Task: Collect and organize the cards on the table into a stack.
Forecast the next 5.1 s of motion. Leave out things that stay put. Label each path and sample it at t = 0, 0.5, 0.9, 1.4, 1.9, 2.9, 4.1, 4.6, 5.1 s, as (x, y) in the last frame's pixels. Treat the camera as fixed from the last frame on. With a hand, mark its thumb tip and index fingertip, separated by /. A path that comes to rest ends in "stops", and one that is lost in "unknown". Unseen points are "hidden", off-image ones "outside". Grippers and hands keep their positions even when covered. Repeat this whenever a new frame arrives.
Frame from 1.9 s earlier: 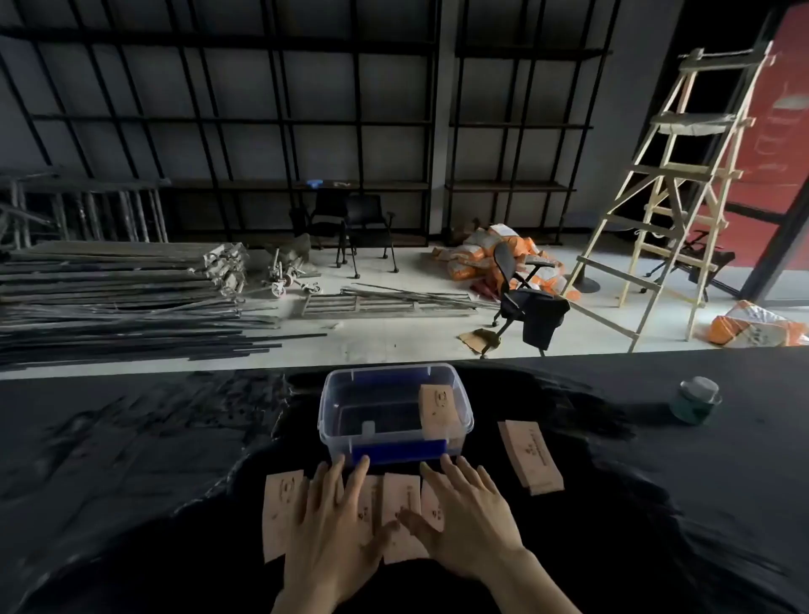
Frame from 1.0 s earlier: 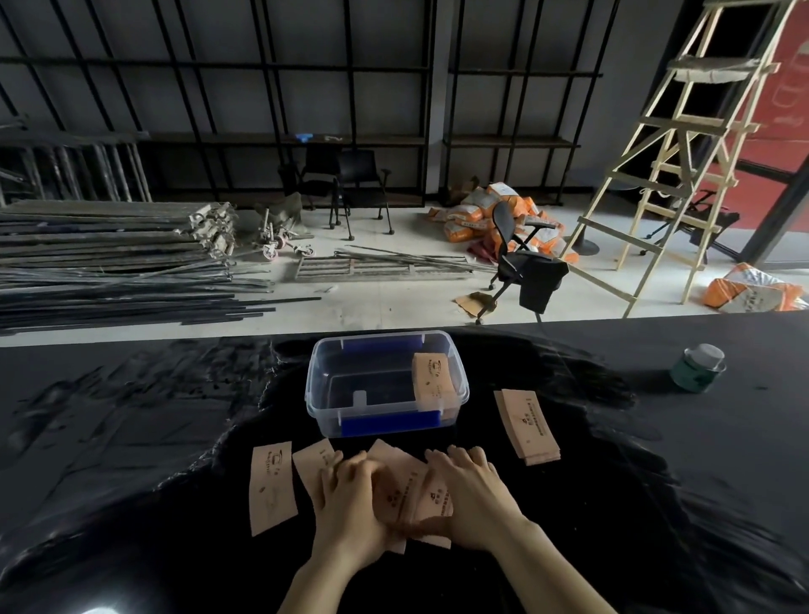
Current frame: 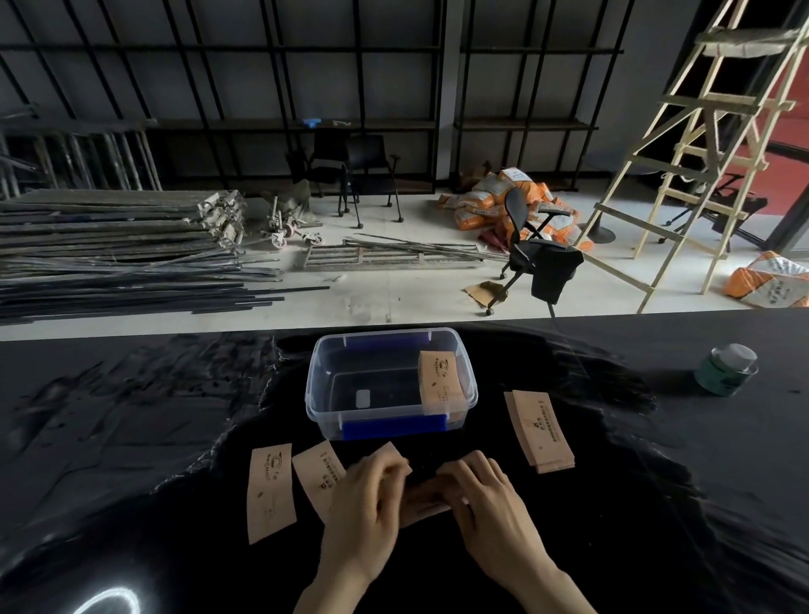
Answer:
brown paper card: (271, 492) (271, 492) (271, 492) (271, 492) (271, 492) (311, 480) hidden hidden hidden
brown paper card: (389, 456) (389, 456) (389, 456) (389, 456) (357, 474) hidden hidden hidden hidden
brown paper card: (423, 500) (417, 498) (416, 499) (409, 495) (405, 499) (394, 491) (489, 429) (543, 411) (539, 419)
left hand: (398, 470)/(409, 465) (342, 480)/(298, 467) (310, 495)/(313, 455) (365, 495)/(397, 439) (336, 478)/(350, 447) (305, 501)/(314, 458) (478, 454)/(480, 432) (545, 419)/(524, 420) (540, 426)/(511, 421)
right hand: (444, 493)/(435, 473) (440, 491)/(434, 473) (438, 489)/(431, 474) (433, 495)/(422, 457) (435, 494)/(424, 470) (415, 488)/(413, 434) (492, 448)/(516, 414) (555, 402)/(553, 393) (552, 423)/(560, 406)

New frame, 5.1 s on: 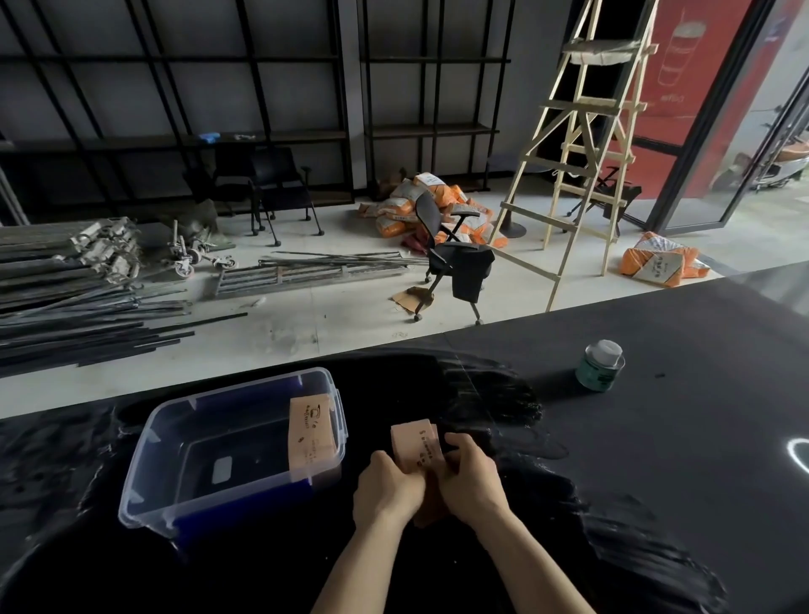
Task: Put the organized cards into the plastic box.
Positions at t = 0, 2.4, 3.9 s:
brown paper card: (418, 458) (260, 553) (242, 585)
left hand: (420, 466)/(393, 463) outside/(258, 573) (241, 599)/(244, 531)
right hand: (434, 459)/(445, 436) (306, 500)/(278, 516) (294, 525)/(281, 546)

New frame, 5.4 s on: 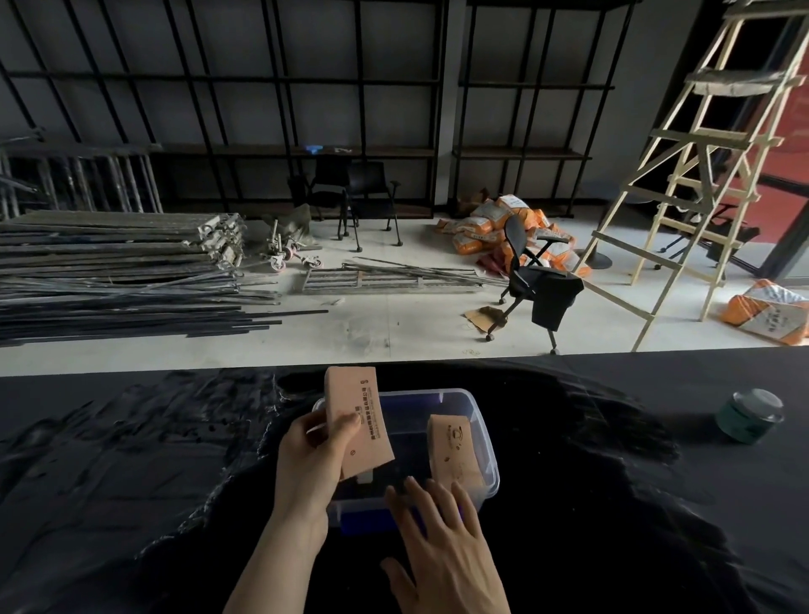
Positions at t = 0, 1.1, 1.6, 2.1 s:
brown paper card: (358, 422) (410, 464) (417, 462) (404, 445)
left hand: (354, 412)/(344, 408) (416, 450)/(387, 453) (419, 456)/(402, 440) (403, 421)/(374, 401)
right hand: (378, 604)/(391, 520) (509, 481)/(527, 441) (510, 482)/(528, 442) (502, 455)/(520, 418)

